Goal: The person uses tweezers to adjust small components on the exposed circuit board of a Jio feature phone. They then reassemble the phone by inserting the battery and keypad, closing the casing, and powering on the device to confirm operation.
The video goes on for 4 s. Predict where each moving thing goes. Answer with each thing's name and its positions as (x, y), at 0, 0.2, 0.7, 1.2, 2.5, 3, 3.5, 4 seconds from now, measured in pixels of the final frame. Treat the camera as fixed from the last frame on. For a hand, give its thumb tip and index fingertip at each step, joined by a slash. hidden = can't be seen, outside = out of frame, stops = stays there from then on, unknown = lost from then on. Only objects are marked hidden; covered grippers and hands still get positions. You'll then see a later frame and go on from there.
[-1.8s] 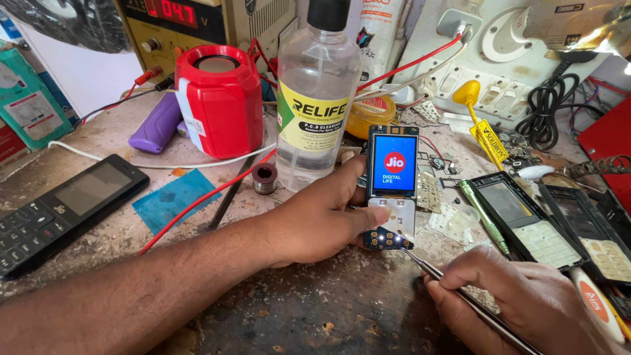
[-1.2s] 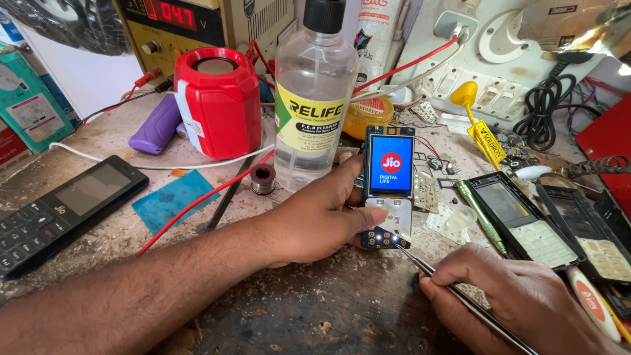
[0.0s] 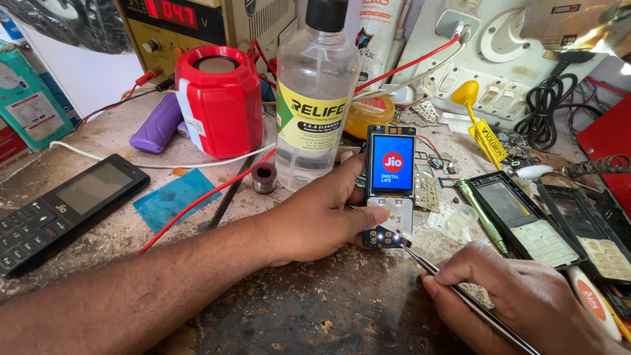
metal tweezers: (469, 300) (462, 304) (465, 302) (456, 302) (453, 311) stops
left hand: (384, 215)/(388, 164) (383, 216)/(387, 163) (381, 216)/(383, 158) (383, 216)/(385, 162) (381, 216)/(385, 176) stops
right hand: (443, 297)/(447, 284) (436, 304)/(443, 293) (436, 300)/(443, 288) (431, 305)/(437, 289) (424, 314)/(438, 304) stops

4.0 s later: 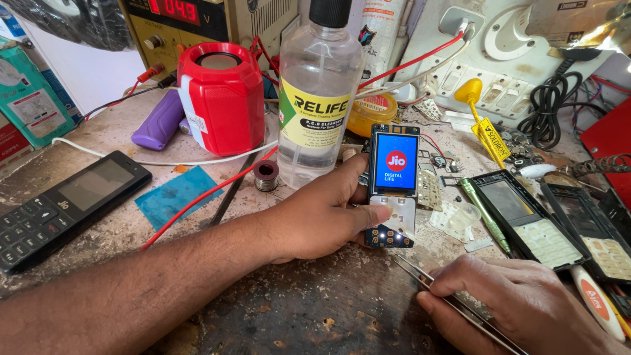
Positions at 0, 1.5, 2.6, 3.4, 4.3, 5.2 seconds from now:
Jio phone circuit board with screen: (393, 186) (397, 182) (400, 181) (400, 168) (396, 174) (396, 179)
metal tweezers: (459, 307) (458, 301) (449, 306) (450, 285) (452, 288) (524, 239)
left hand: (388, 212)/(391, 172) (390, 210)/(392, 152) (392, 207)/(397, 160) (390, 194)/(396, 141) (389, 199)/(391, 149) (391, 205)/(392, 163)
right hand: (434, 313)/(443, 298) (433, 310)/(442, 295) (430, 333)/(433, 297) (431, 306)/(431, 276) (432, 304)/(434, 274) (488, 244)/(485, 221)

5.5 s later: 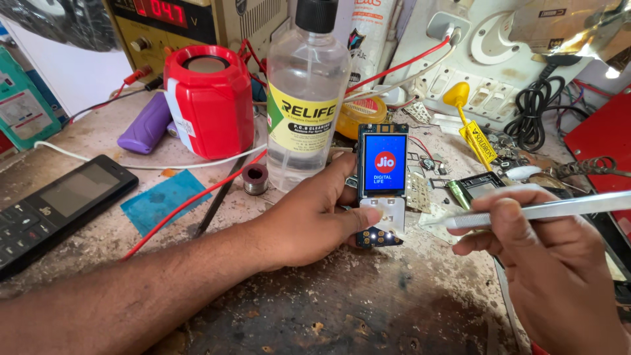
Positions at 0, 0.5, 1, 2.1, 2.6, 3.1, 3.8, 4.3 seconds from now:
Jio phone circuit board with screen: (382, 188) (396, 194) (408, 203) (437, 216) (420, 185) (411, 181) (412, 193) (408, 194)
metal tweezers: (532, 212) (511, 206) (465, 211) (494, 219) (517, 173) (575, 163) (498, 200) (486, 216)
left hand: (377, 214)/(380, 169) (391, 231)/(391, 169) (396, 251)/(410, 181) (431, 250)/(447, 210) (419, 212)/(429, 174) (410, 209)/(417, 172) (407, 219)/(417, 185) (405, 221)/(413, 186)
right hand: (507, 207)/(479, 205) (487, 225)/(461, 219) (440, 247)/(434, 229) (461, 259)/(452, 248) (496, 208)/(477, 193) (533, 183)/(528, 169) (484, 216)/(493, 188) (470, 229)/(494, 175)

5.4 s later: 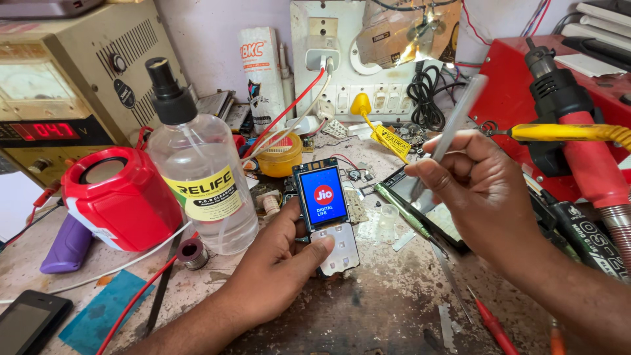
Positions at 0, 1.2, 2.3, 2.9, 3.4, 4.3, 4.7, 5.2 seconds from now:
metal tweezers: (447, 138) (428, 191) (424, 196) (421, 194) (462, 170) (407, 220) stops
right hand: (423, 166)/(426, 152) (402, 199)/(409, 196) (402, 200)/(409, 199) (399, 197)/(412, 194) (432, 166)/(435, 167) (389, 221)/(399, 221) (389, 223)/(399, 221) (384, 221)/(401, 224)

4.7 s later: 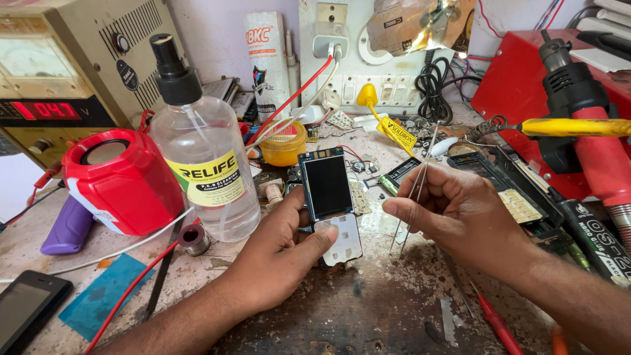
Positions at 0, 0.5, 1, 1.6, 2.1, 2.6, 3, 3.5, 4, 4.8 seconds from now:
Jio phone circuit board with screen: (330, 208) (330, 208) (330, 204) (332, 205) (341, 220) (370, 219) (341, 242) (362, 249) (358, 232) (330, 222)
metal tweezers: (415, 190) (414, 191) (414, 190) (392, 223) (415, 261) (441, 304) stops
black phone battery: hidden hidden hidden hidden hidden hidden hidden (365, 248) (386, 238) (376, 270)
left hand: (333, 232)/(335, 194) (333, 234)/(335, 196) (331, 233)/(335, 193) (332, 231)/(334, 186) (336, 247)/(327, 158) (371, 257)/(333, 180) (369, 257)/(364, 217) (368, 248)/(378, 211) (346, 220)/(367, 201) (332, 235)/(323, 190)
right hand: (391, 209)/(401, 208) (386, 206)/(403, 210) (389, 204)/(397, 202) (382, 241)/(374, 187) (388, 212)/(363, 186) (402, 214)/(388, 212) (389, 257)/(361, 213) (390, 338)/(383, 208) (409, 266)/(450, 222) outside/(373, 265)

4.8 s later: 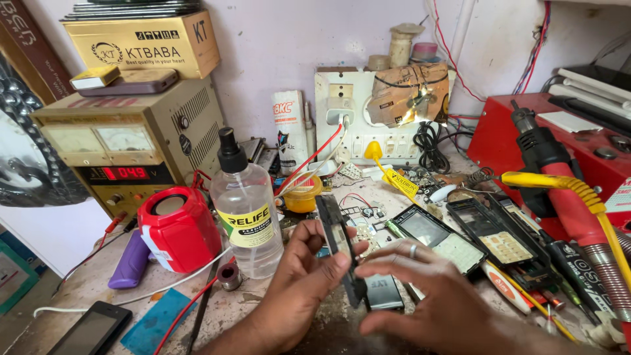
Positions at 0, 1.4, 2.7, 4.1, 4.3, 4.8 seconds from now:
Jio phone circuit board with screen: (340, 250) (308, 236) (339, 226) (340, 280) (315, 273) (268, 235)
left hand: (341, 257)/(336, 232) (303, 238)/(310, 196) (330, 240)/(336, 205) (358, 290)/(333, 245) (340, 273)/(319, 243) (263, 219)/(267, 190)
right hand: (368, 325)/(364, 274) (369, 282)/(358, 253) (390, 278)/(376, 260) (383, 269)/(366, 259) (406, 230)/(395, 215) (351, 202)/(352, 183)

